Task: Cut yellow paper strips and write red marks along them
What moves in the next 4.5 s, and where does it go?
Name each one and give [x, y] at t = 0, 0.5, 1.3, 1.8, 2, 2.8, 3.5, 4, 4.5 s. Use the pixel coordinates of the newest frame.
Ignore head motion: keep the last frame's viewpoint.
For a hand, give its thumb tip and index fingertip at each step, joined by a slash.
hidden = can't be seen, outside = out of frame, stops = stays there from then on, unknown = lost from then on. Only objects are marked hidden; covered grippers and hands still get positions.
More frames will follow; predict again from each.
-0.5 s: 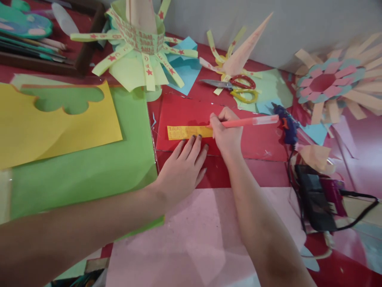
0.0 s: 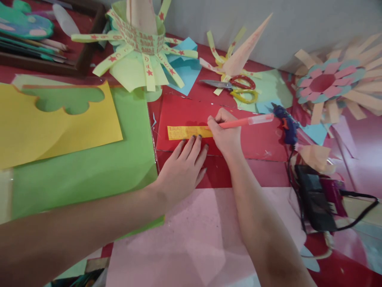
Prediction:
red pen: [239, 123] [242, 122] [242, 122] [242, 122] [242, 122] [244, 120] [249, 121] [243, 122] [235, 125]
right hand: [210, 117]/[221, 128] [213, 116]/[222, 127] [213, 117]/[224, 127] [216, 116]/[226, 126] [215, 118]/[226, 127] [216, 118]/[226, 127] [222, 117]/[232, 127] [212, 109]/[217, 128] [205, 119]/[217, 130]

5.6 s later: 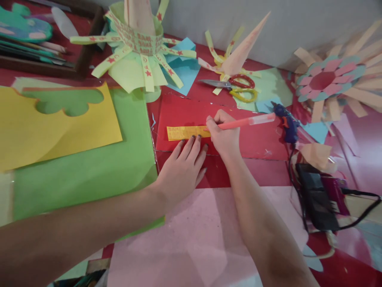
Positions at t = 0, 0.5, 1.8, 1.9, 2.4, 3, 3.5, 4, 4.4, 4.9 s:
red pen: [239, 124] [236, 122] [250, 123] [249, 123] [243, 124] stops
right hand: [209, 119]/[221, 129] [209, 122]/[220, 129] [223, 108]/[221, 127] [220, 109]/[223, 128] [211, 117]/[224, 132] [214, 117]/[224, 131] [215, 118]/[226, 130] [217, 120]/[228, 130] [218, 116]/[227, 129] [217, 120]/[229, 130]

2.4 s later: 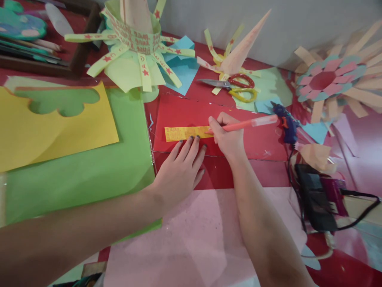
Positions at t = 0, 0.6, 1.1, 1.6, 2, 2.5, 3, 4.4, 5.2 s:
right hand: [210, 117]/[222, 133] [213, 117]/[223, 132] [214, 118]/[225, 131] [215, 120]/[227, 131] [216, 116]/[226, 130] [216, 120]/[227, 131] [217, 121]/[228, 130] [217, 120]/[226, 129] [211, 114]/[210, 135]

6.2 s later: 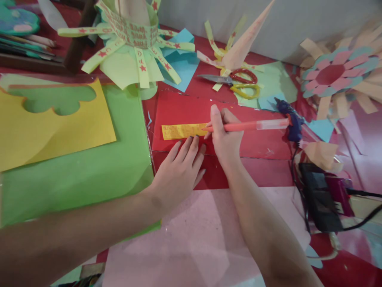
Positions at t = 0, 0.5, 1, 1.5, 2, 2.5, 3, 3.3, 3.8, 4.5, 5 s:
red pen: [246, 126] [240, 127] [237, 124] [237, 124] [236, 124] [242, 122] [240, 123] [236, 123] [236, 123] [245, 121] [248, 129]
right hand: [215, 108]/[212, 129] [205, 112]/[215, 130] [205, 115]/[217, 131] [207, 117]/[217, 131] [205, 120]/[217, 131] [210, 120]/[220, 131] [209, 117]/[219, 130] [208, 121]/[218, 131] [208, 119]/[218, 131] [213, 113]/[222, 128] [217, 108]/[215, 125]

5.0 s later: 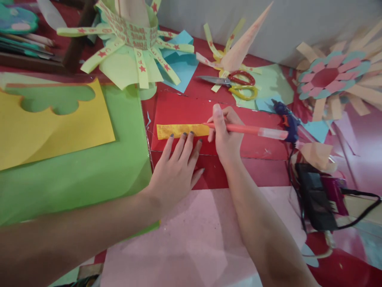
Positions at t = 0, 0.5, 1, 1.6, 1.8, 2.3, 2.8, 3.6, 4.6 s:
red pen: [245, 130] [238, 123] [234, 125] [237, 123] [236, 125] [236, 125] [239, 123] [239, 122] [237, 119]
right hand: [215, 109]/[214, 126] [205, 111]/[216, 131] [204, 119]/[215, 131] [206, 119]/[217, 131] [206, 119]/[217, 132] [206, 118]/[217, 131] [209, 118]/[219, 130] [209, 121]/[219, 131] [210, 123]/[218, 132]

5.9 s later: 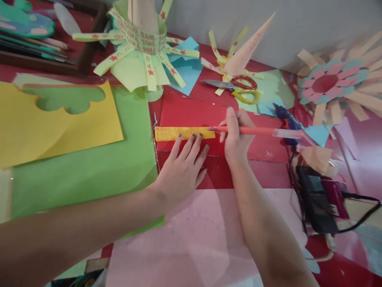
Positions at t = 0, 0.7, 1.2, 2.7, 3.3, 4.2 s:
red pen: [254, 131] [243, 128] [242, 126] [240, 126] [217, 134] [282, 128]
yellow paper strip: [185, 132] [185, 132] [185, 132] [185, 125] [191, 115] [210, 116]
left hand: [205, 166]/[207, 145] [205, 167]/[210, 148] [205, 167]/[206, 142] [206, 150]/[206, 129] [184, 125]/[193, 94] [187, 131]/[198, 117]
right hand: [230, 109]/[224, 127] [217, 109]/[216, 123] [217, 109]/[215, 123] [216, 109]/[215, 123] [197, 126]/[205, 104] [278, 115]/[279, 113]

